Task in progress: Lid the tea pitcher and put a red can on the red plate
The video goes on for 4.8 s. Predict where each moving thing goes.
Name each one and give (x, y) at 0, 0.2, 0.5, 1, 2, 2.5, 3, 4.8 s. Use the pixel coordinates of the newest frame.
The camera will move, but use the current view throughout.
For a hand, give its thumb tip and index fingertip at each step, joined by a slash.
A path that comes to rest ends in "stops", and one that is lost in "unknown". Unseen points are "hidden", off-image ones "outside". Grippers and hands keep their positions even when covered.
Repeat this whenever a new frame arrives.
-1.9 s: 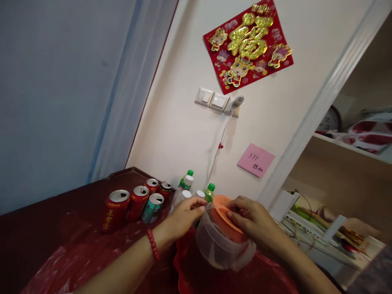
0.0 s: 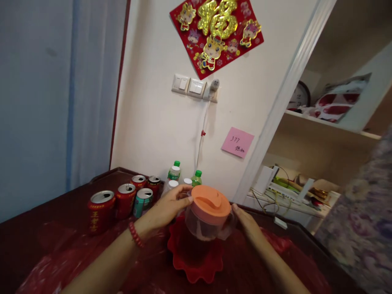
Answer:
clear plastic tea pitcher: (202, 227) (204, 226) (207, 226) (210, 225) (264, 216) (273, 224) (270, 227) (272, 232)
orange pitcher lid: (210, 203) (212, 202) (214, 201) (215, 201) (285, 192) (287, 202) (281, 207) (281, 211)
left hand: (196, 199)/(197, 189) (197, 198)/(198, 189) (199, 196)/(200, 188) (201, 194)/(199, 187) (203, 194)/(198, 188) (203, 195)/(199, 191) (203, 196)/(199, 191) (119, 205)/(104, 183)
right hand: (233, 202)/(224, 211) (232, 201)/(225, 218) (234, 203)/(232, 223) (238, 203)/(237, 222) (296, 201)/(295, 215) (302, 213)/(300, 222) (298, 217)/(296, 227) unknown

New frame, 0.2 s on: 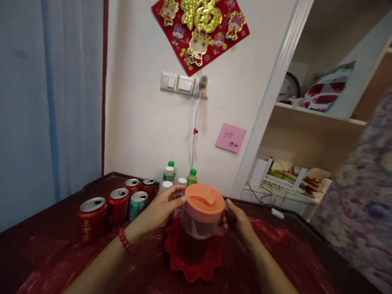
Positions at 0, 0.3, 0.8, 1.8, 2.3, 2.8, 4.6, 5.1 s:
clear plastic tea pitcher: (198, 225) (201, 225) (204, 224) (257, 210) (267, 217) (265, 220) (267, 225) (267, 225)
orange pitcher lid: (204, 201) (207, 200) (208, 200) (274, 185) (278, 194) (274, 199) (274, 204) (274, 204)
left hand: (190, 198)/(192, 188) (192, 196)/(193, 187) (193, 193)/(193, 187) (195, 194)/(192, 187) (196, 195)/(193, 190) (195, 195)/(193, 191) (111, 212)/(94, 191) (109, 218)/(92, 195)
right hand: (226, 197)/(221, 215) (228, 199)/(228, 219) (232, 200)/(232, 218) (288, 192)/(287, 206) (295, 203)/(294, 212) (291, 207)/(290, 217) unknown

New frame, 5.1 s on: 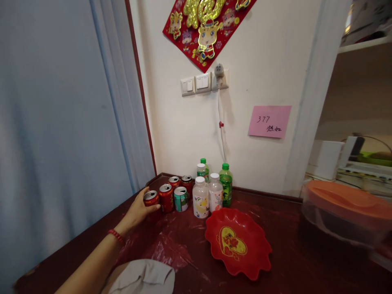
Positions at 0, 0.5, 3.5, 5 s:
clear plastic tea pitcher: (340, 230) (340, 230) (334, 230) (317, 237)
orange pitcher lid: (348, 201) (348, 201) (343, 200) (301, 203)
red can with gold lettering: (152, 205) (153, 204) (233, 220) (239, 224)
left hand: (160, 204)/(149, 187) (160, 204)/(151, 187) (239, 228)/(230, 202) (243, 242)/(238, 210)

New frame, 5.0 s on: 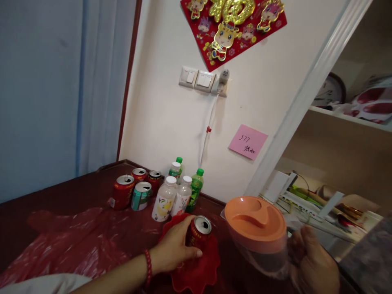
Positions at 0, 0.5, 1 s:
clear plastic tea pitcher: (258, 253) (253, 253) (249, 253)
orange pitcher lid: (255, 221) (246, 223) (238, 224)

